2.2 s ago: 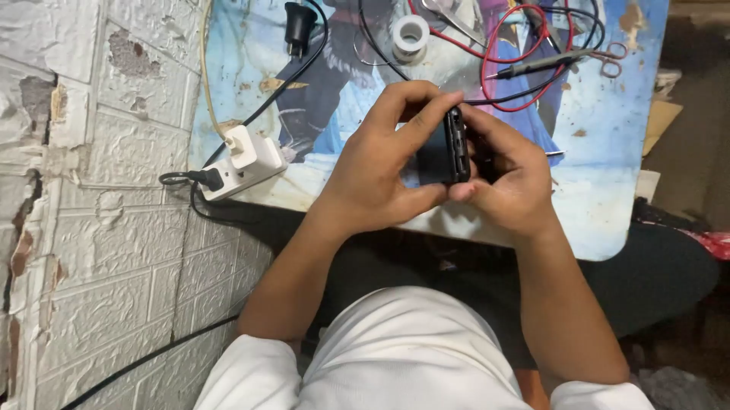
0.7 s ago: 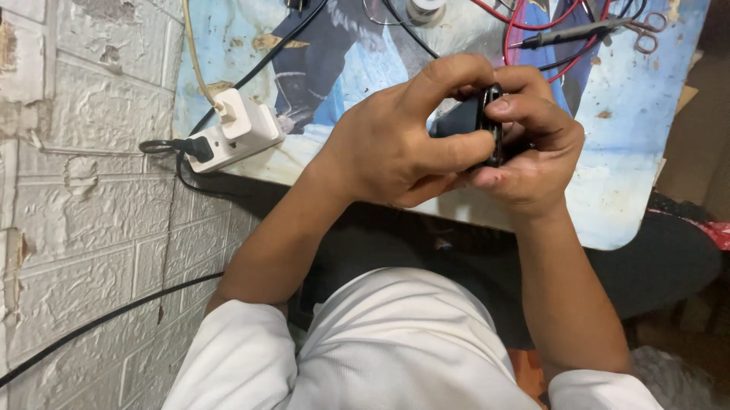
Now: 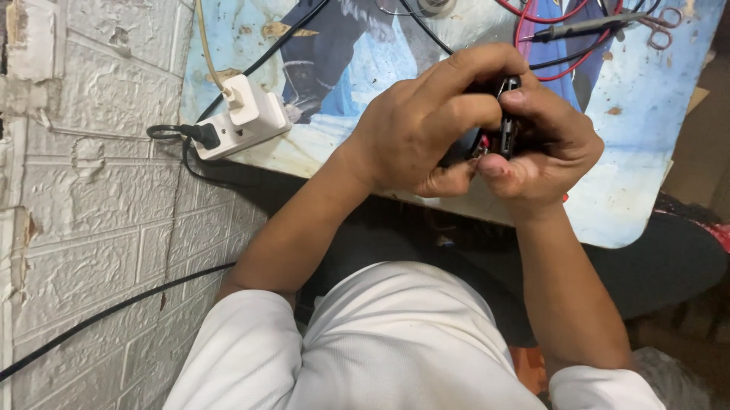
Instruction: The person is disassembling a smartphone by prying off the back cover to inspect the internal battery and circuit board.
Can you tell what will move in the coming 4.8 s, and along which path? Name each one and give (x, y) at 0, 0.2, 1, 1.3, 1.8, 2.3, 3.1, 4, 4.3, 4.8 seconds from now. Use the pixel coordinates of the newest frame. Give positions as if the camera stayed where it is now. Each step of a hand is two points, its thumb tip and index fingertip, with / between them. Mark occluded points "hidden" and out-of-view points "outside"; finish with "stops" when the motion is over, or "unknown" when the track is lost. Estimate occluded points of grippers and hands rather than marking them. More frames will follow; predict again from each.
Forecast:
black smartphone: (495, 123) (492, 129) (521, 104) (531, 97) (441, 98) (421, 107) (445, 124) (445, 118) (440, 113) (435, 111)
thin metal pry blade: hidden hidden (644, 67) (604, 91) (558, 120) (443, 127) (443, 134) (439, 132) (440, 130) (449, 141)
left hand: (497, 154)/(491, 116) (499, 152)/(516, 93) (459, 137)/(493, 41) (482, 150)/(448, 51) (461, 121)/(392, 31) (456, 136)/(423, 65) (472, 143)/(437, 100) (474, 132)/(428, 96) (472, 127)/(423, 94) (471, 122)/(426, 96)
right hand: (488, 162)/(512, 95) (495, 165)/(516, 96) (593, 76)/(578, 29) (667, 67)/(611, 44) (563, 138)/(574, 85) (474, 131)/(455, 108) (461, 139)/(466, 147) (460, 131)/(457, 143) (461, 131)/(452, 137) (449, 140)/(451, 146)

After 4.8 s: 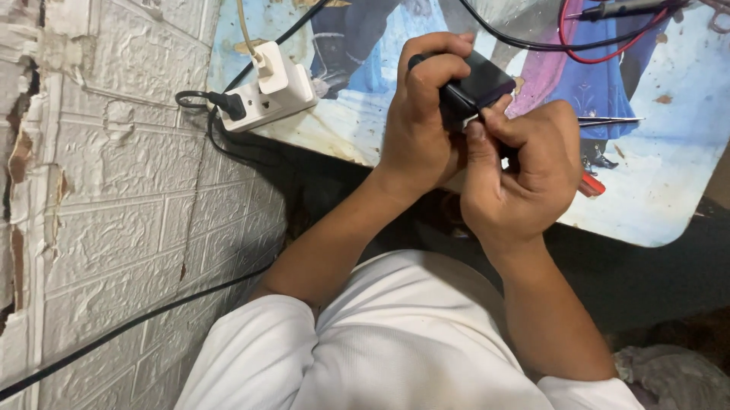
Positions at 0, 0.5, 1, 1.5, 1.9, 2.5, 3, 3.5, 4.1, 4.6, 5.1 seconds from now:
black smartphone: (470, 89) (461, 95) (458, 94) (477, 97) (491, 97) (491, 94) (500, 98) (485, 84) (479, 88) (495, 98) (507, 104)
thin metal pry blade: (484, 121) (507, 134) (501, 136) (512, 131) (513, 121) (515, 115) (526, 122) (551, 140) (515, 125) (522, 130) (529, 133)
left hand: (506, 103)/(462, 72) (495, 99)/(458, 58) (494, 100)/(455, 55) (503, 91)/(475, 56) (497, 81)/(488, 59) (511, 89)/(486, 56) (493, 91)/(494, 61) (522, 91)/(483, 47) (515, 98)/(476, 50) (520, 90)/(494, 59) (519, 82)/(499, 70)
right hand: (483, 120)/(485, 126) (518, 135)/(512, 142) (513, 139)/(512, 146) (524, 141)/(527, 143) (525, 133)/(530, 143) (564, 135)/(528, 98) (544, 133)/(555, 135) (559, 149)/(558, 127) (532, 129)/(523, 111) (564, 138)/(543, 148) (568, 157)/(550, 156)

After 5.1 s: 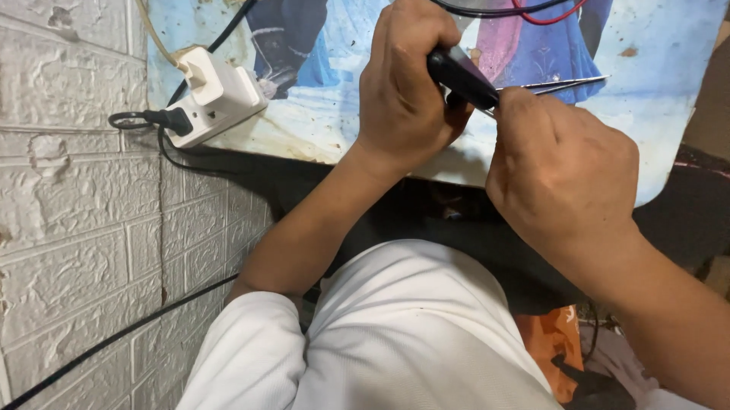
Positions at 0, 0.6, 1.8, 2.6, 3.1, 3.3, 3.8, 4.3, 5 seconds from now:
black smartphone: (462, 79) (477, 69) (453, 74) (453, 67) (430, 47) (418, 45) (452, 89) (432, 79) (410, 77)
thin metal pry blade: (494, 105) (507, 83) (479, 88) (477, 82) (522, 75) (553, 87) (506, 83) (491, 126) (463, 143)
left hand: (472, 52)/(447, 42) (464, 42)/(452, 38) (471, 67)/(438, 38) (452, 45)/(425, 31) (461, 52)/outside (480, 85)/outside (466, 144)/outside (456, 104)/outside (431, 114)/outside
right hand: (538, 126)/(518, 127) (513, 99)/(515, 127) (499, 88)/(501, 98) (484, 82)/(494, 100) (517, 78)/(530, 65) (501, 107)/(550, 22) (482, 98)/(476, 44) (446, 154)/(483, 39) (442, 144)/(438, 83)

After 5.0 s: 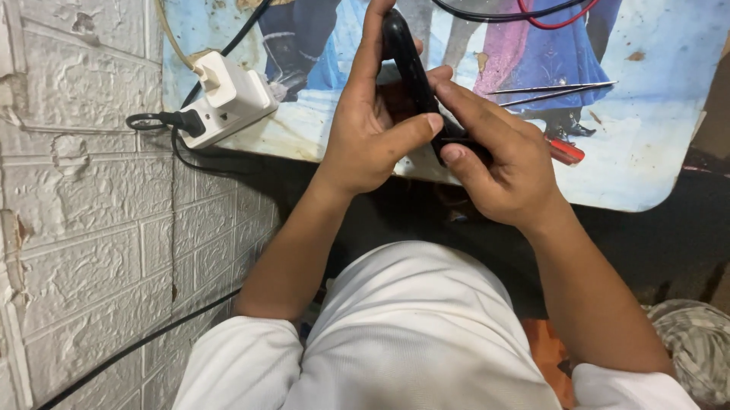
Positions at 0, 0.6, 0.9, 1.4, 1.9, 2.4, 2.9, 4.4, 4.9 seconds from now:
black smartphone: (415, 82) (420, 82) (420, 81) (416, 85) (420, 75) (394, 61) (386, 61) (393, 62) (395, 63)
thin metal pry blade: (468, 146) (460, 130) (454, 122) (452, 129) (459, 131) (456, 134) (454, 137) (454, 105) (460, 107)
left hand: (436, 117)/(384, 6) (434, 102)/(404, 22) (435, 96)/(410, 39) (432, 100)/(404, 41) (441, 102)/outside (322, 34)/outside (392, 16)/outside (381, 19)/(314, 7) (393, 24)/(314, 8)
right hand: (447, 147)/(443, 87) (461, 135)/(459, 96) (462, 125)/(455, 93) (468, 118)/(454, 95) (470, 124)/(459, 97) (450, 145)/(494, 97) (425, 131)/(440, 103) (460, 117)/(459, 113) (463, 114)/(466, 127)

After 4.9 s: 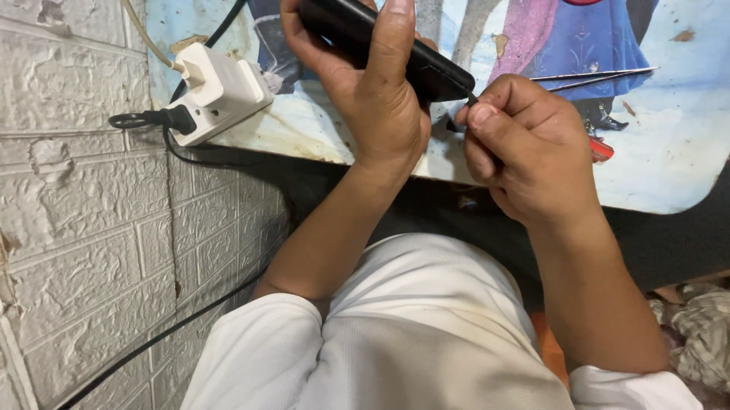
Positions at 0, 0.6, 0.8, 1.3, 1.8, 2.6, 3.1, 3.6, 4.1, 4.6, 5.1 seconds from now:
black smartphone: (399, 51) (411, 53) (417, 55) (417, 57) (421, 54) (398, 52) (423, 59) (413, 66) (404, 63) (397, 65) (404, 54)
thin metal pry blade: (472, 100) (476, 107) (481, 102) (481, 105) (474, 91) (468, 96) (489, 98) (476, 104) (455, 98) (450, 108) (438, 106)
left hand: (397, 7)/outside (401, 4)/outside (405, 5)/outside (404, 4)/outside (419, 2)/outside (424, 22)/outside outside outside/(352, 26) outside/(352, 13) outside/(351, 4) outside/(351, 27)
right hand: (476, 108)/(478, 123) (493, 109)/(490, 122) (499, 111)/(499, 107) (497, 110)/(497, 114) (494, 103)/(494, 108) (480, 104)/(482, 113) (510, 101)/(500, 90) (491, 113)/(492, 111) (486, 101)/(489, 115) (472, 100)/(485, 121) (456, 89)/(485, 113)

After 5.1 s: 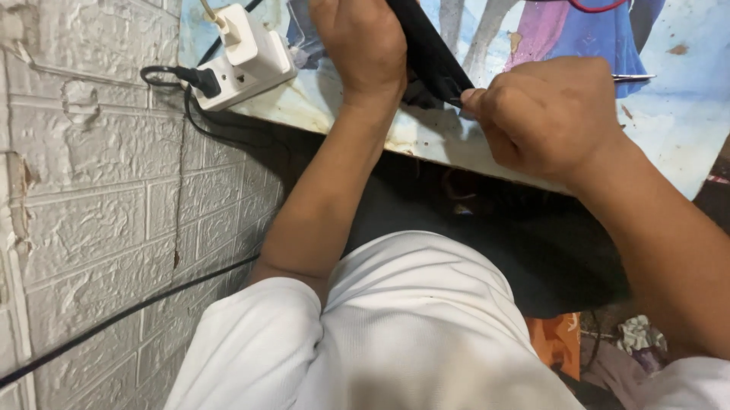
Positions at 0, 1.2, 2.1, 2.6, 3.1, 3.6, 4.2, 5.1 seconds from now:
black smartphone: (429, 48) (434, 55) (424, 57) (419, 49) (424, 51) (424, 51) (417, 66) (400, 75)
thin metal pry blade: (456, 100) (465, 81) (469, 93) (454, 77) (461, 80) (453, 73) (450, 95) (435, 101)
left hand: outside/(384, 18) outside/(366, 34) outside outside outside outside outside/(399, 29) (342, 7)/(392, 40)
right hand: (474, 86)/(500, 109) (488, 99)/(489, 117) (500, 87)/(529, 122) (480, 82)/(477, 88) (479, 85)/(483, 97) (472, 80)/(475, 92) (463, 98)/(468, 105) (440, 104)/(457, 111)

